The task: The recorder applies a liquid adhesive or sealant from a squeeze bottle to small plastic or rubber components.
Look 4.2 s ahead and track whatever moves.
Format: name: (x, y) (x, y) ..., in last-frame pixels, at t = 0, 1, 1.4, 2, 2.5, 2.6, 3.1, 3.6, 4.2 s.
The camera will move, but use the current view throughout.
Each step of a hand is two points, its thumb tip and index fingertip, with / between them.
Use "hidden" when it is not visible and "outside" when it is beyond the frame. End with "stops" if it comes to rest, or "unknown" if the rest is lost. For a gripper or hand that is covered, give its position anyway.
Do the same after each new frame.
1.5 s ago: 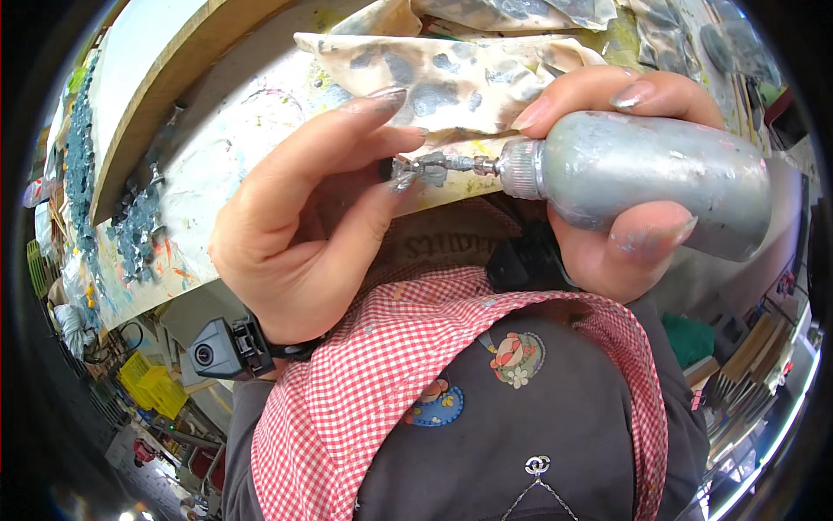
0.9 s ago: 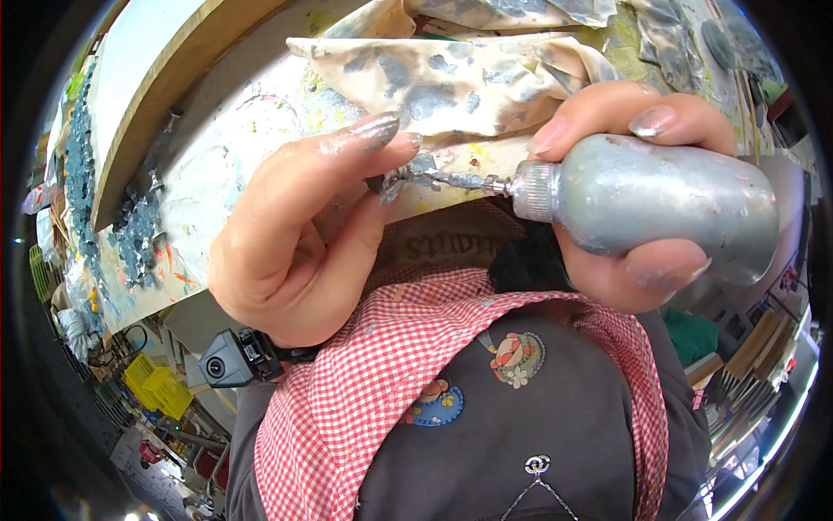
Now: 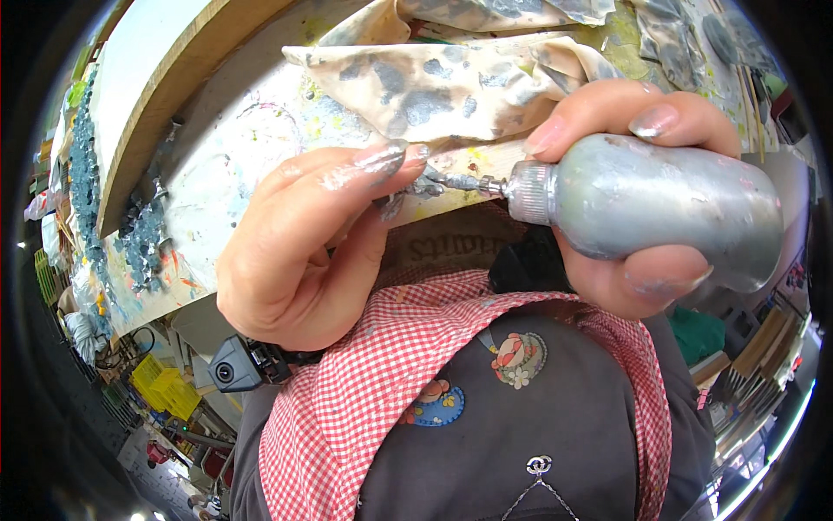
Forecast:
silver squeeze bottle with needle nozzle: (655, 204) (648, 204) (647, 205) (640, 211) (652, 208) (645, 200) (660, 202) (653, 204) (665, 185)
left hand: (366, 216)/(372, 155) (372, 218)/(357, 149) (368, 214)/(338, 140) (377, 210)/(355, 127) (367, 214)/(348, 137) (363, 215)/(348, 141) (366, 217)/(344, 150) (371, 213)/(356, 176) (356, 213)/(373, 202)
right hand: (686, 330)/(675, 109) (672, 332)/(656, 108) (689, 330)/(687, 117) (667, 341)/(660, 104) (686, 319)/(675, 117) (674, 315)/(656, 104) (706, 294)/(678, 90) (688, 318)/(679, 113) (722, 304)/(684, 105)

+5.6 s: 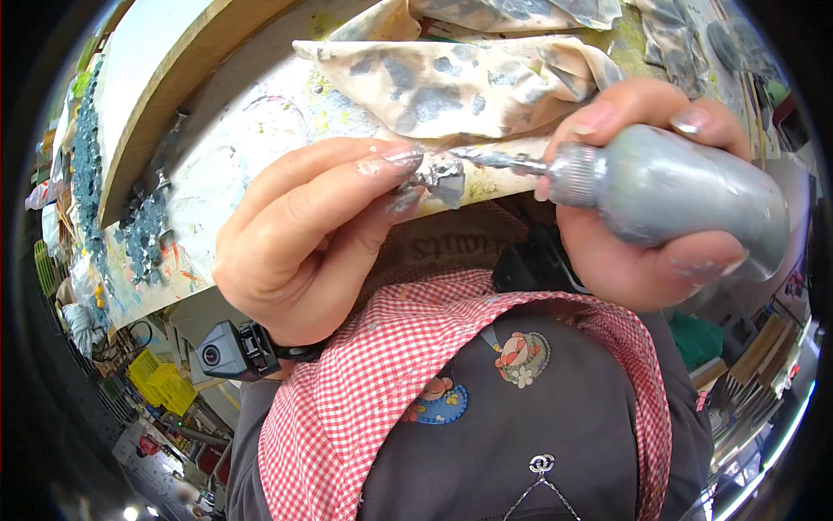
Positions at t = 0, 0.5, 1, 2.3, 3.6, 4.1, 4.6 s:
silver squeeze bottle with needle nozzle: (675, 193) (668, 202) (665, 196) (675, 208) (673, 210) (673, 223) (659, 209)
left hand: (383, 197)/(394, 163) (377, 191)/(384, 161) (376, 192)/(378, 159) (399, 213)/(404, 172) (393, 203)/(400, 176) (385, 193)/(392, 161) (387, 187)/(393, 159)
right hand: (735, 322)/(716, 113) (722, 312)/(694, 112) (717, 313)/(688, 107) (719, 316)/(690, 101) (691, 304)/(686, 108) (713, 339)/(705, 135) (677, 312)/(672, 105)

